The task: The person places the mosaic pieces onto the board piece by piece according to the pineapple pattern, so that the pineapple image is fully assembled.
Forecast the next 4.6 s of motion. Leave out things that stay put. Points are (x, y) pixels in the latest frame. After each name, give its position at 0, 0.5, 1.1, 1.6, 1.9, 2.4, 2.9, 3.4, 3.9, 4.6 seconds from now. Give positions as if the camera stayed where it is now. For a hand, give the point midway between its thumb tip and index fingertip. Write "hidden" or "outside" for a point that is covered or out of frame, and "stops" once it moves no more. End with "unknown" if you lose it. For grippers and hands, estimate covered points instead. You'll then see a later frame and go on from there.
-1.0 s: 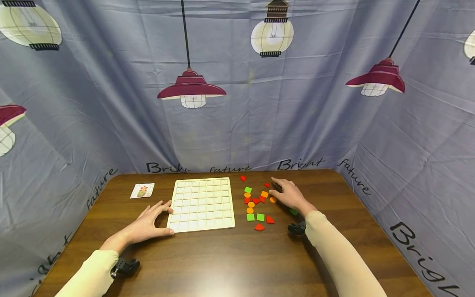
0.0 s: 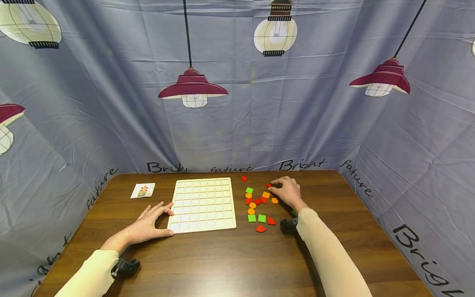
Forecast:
red triangle piece: (269, 186) (268, 185) (269, 187) (269, 186) (264, 183) (225, 185) (205, 190) stops
right hand: (275, 187) (275, 187) (274, 187) (274, 187) (269, 184) (231, 186) (211, 191) (207, 190) (207, 190) (210, 187)

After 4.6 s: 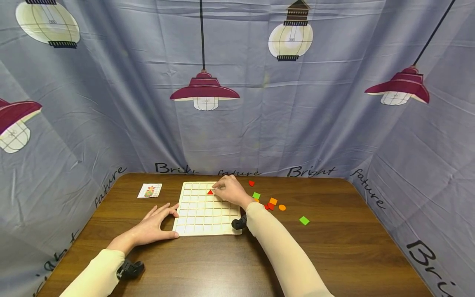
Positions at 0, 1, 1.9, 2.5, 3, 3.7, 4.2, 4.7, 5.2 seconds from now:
orange square piece: (273, 200) (273, 200) (273, 200) (274, 199) (273, 198) (273, 198) (249, 193) (217, 197) (210, 198)
right hand: (217, 190) (279, 192) (281, 202) (281, 200) (280, 200) (281, 201) (257, 195) (224, 198) (216, 198)

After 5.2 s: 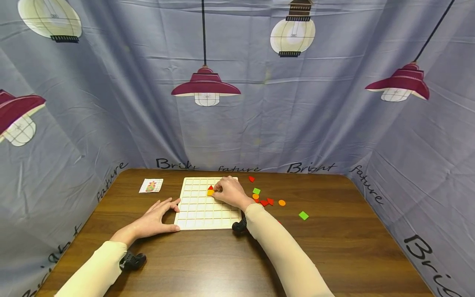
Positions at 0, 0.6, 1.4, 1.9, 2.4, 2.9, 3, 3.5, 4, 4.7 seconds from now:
right hand: (217, 194) (217, 194) (216, 194) (229, 188) (262, 193) (275, 202) (274, 202) (276, 201) (278, 196) (274, 197)

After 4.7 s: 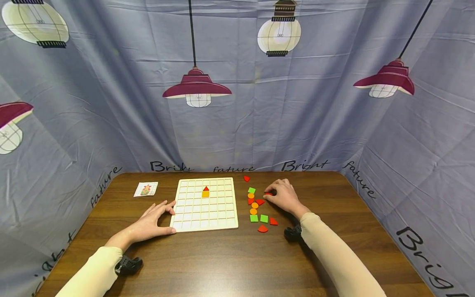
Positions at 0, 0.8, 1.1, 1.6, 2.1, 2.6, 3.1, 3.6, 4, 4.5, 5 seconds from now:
red quarter-circle piece: (268, 194) (268, 194) (267, 193) (253, 188) (219, 192) (213, 192) stops
right hand: (269, 196) (272, 195) (272, 195) (257, 190) (224, 194) (218, 194) (218, 195) (218, 194) (220, 191) (241, 184) (252, 180)

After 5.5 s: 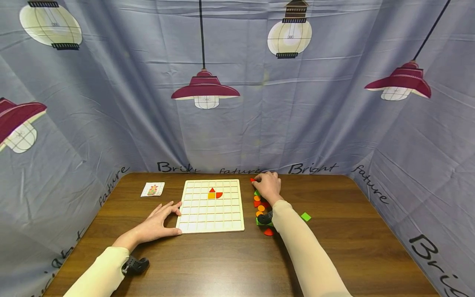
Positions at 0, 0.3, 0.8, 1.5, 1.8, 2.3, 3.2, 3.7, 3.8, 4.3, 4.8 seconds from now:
red quarter-circle piece: (253, 180) (255, 180) (270, 186) (272, 191) (272, 191) (271, 191) (265, 187) (225, 188) (219, 189) (205, 194) (203, 195)
right hand: (258, 182) (261, 182) (276, 187) (278, 192) (279, 193) (278, 193) (272, 190) (232, 190) (226, 191) (211, 196) (210, 197)

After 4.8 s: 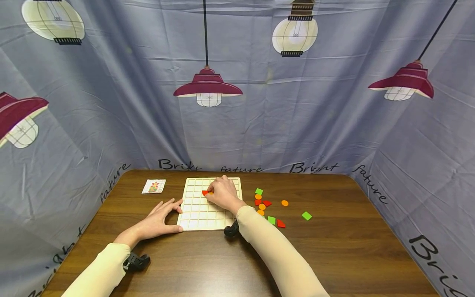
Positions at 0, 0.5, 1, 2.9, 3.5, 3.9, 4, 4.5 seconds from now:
right hand: (212, 195) (210, 194) (217, 186) (291, 203) stops

